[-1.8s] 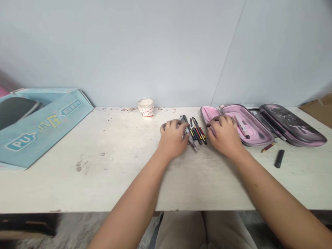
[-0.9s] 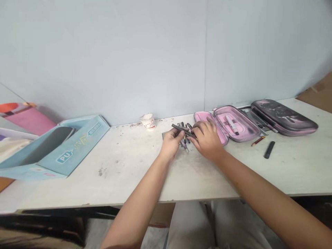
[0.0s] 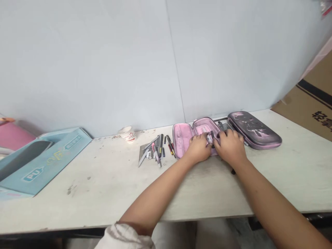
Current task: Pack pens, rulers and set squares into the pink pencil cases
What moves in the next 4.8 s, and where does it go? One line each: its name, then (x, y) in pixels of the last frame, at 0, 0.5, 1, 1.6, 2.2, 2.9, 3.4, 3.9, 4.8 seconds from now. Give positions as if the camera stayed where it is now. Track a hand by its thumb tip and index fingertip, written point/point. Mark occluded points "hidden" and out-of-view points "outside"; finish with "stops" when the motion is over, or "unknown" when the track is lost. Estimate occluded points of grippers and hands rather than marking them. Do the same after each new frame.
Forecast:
white and pink pen: (156, 154) (156, 154) (156, 154) (164, 150) (151, 148) (158, 147) (157, 149) (153, 149) hidden
left hand: (211, 144)/(209, 134) (153, 144)/(155, 139) (151, 148)/(155, 144) (163, 153)/(166, 159) (145, 145)/(146, 144) (150, 148)/(151, 146) (151, 148)/(152, 148) (144, 143)/(143, 153) (146, 145)/(146, 142)
right hand: (216, 138)/(220, 137) (192, 149)/(194, 147) (161, 162)/(166, 161) (164, 145)/(166, 136) (161, 147)/(164, 157) (169, 144)/(172, 146) (168, 144)/(172, 146) (167, 149)/(167, 149) (162, 158)/(166, 156)

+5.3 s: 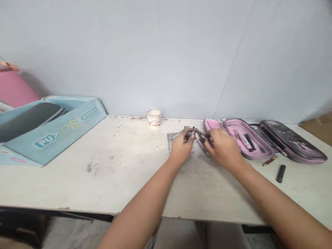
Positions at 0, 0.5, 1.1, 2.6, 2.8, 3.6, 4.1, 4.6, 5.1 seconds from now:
white and pink pen: hidden hidden hidden (207, 137) (205, 139) (208, 137) (207, 139) (208, 131) (226, 120)
left hand: (195, 136)/(197, 132) (200, 142)/(204, 137) (183, 129)/(183, 125) (195, 143)/(198, 136) (194, 142)/(198, 137) (195, 141)/(199, 138) (194, 142)/(200, 138) (205, 137)/(204, 128) (205, 140)/(203, 148)
right hand: (207, 139)/(209, 140) (210, 137)/(208, 136) (199, 133)/(196, 123) (217, 137)/(213, 137) (217, 137)/(214, 142) (215, 138)/(211, 138) (216, 136)/(220, 149) unknown

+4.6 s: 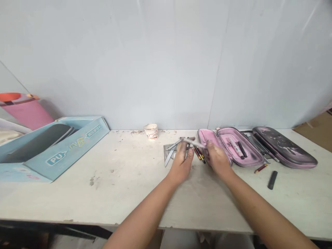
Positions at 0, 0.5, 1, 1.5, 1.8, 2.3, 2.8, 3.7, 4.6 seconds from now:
white and pink pen: (195, 143) (210, 133) (198, 145) (218, 135) (243, 134) (238, 140) (233, 147) stops
grey and black marker: (187, 143) (187, 143) (187, 143) (187, 143) (187, 143) (187, 143) (187, 143) hidden (249, 145)
left hand: (193, 149)/(193, 140) (196, 151)/(195, 158) (197, 153)/(197, 161) (223, 140)/(227, 146) (246, 152)/(239, 141) (215, 149)/(214, 143) (173, 155)/(176, 150) (182, 156)/(184, 153) (241, 149)/(240, 142)

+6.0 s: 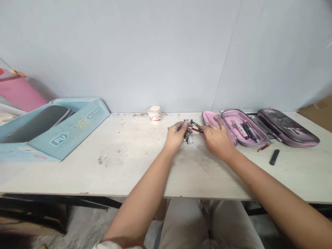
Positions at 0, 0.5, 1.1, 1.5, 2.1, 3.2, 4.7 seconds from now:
red pencil with yellow end: (196, 130) (207, 135) (217, 127) (216, 132) (214, 133) (211, 131) hidden
small white pencil sharpener: hidden hidden (207, 126) (209, 131) (208, 131) (204, 130) (234, 132)
left hand: (187, 123)/(190, 127) (184, 140)/(183, 133) (212, 130)/(206, 123) (211, 136)/(215, 130) (214, 134)/(212, 133) (209, 132)/(209, 130) (245, 135)/(240, 133)
right hand: (204, 134)/(200, 132) (216, 138)/(209, 136) (224, 130)/(218, 129) (221, 133)/(220, 138) (217, 136)/(216, 139) (212, 130)/(214, 139) (239, 122)/(240, 122)

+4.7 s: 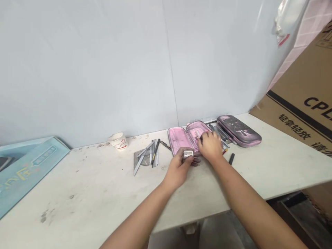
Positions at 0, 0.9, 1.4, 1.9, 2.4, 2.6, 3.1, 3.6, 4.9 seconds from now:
small white pencil sharpener: (188, 154) (87, 164) (93, 153) (98, 143) (160, 130) (185, 121) (196, 128) stops
left hand: (195, 156)/(194, 153) (93, 163)/(96, 161) (99, 148)/(100, 146) (100, 145)/(107, 139) (159, 133)/(162, 128) (183, 124)/(184, 119) (188, 123)/(191, 121) (159, 142)/(161, 141) (207, 144)/(209, 143)
right hand: (199, 138)/(202, 137) (122, 148)/(121, 144) (119, 152)/(117, 153) (110, 149)/(112, 142) (163, 133)/(161, 129) (188, 124)/(186, 119) (197, 121)/(195, 119) (165, 148)/(164, 148) (207, 134)/(208, 136)

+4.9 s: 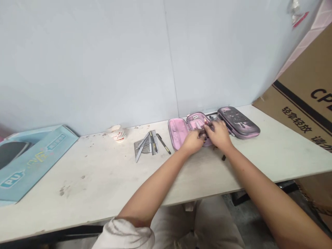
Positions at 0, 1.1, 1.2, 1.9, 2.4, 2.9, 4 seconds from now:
black pen with gold band: (163, 143) (163, 140) (166, 143) (170, 135) (170, 140) (176, 138) hidden
left hand: (204, 135)/(206, 134) (149, 149)/(153, 139) (153, 150)/(157, 143) (164, 140)/(165, 144) (167, 149)/(169, 146) (157, 146)/(163, 144) (195, 137)/(195, 130)
right hand: (205, 126)/(206, 127) (168, 141)/(171, 139) (169, 144)/(173, 143) (177, 139)/(177, 136) (176, 145)/(175, 144) (184, 138)/(183, 137) (206, 127)/(207, 127)

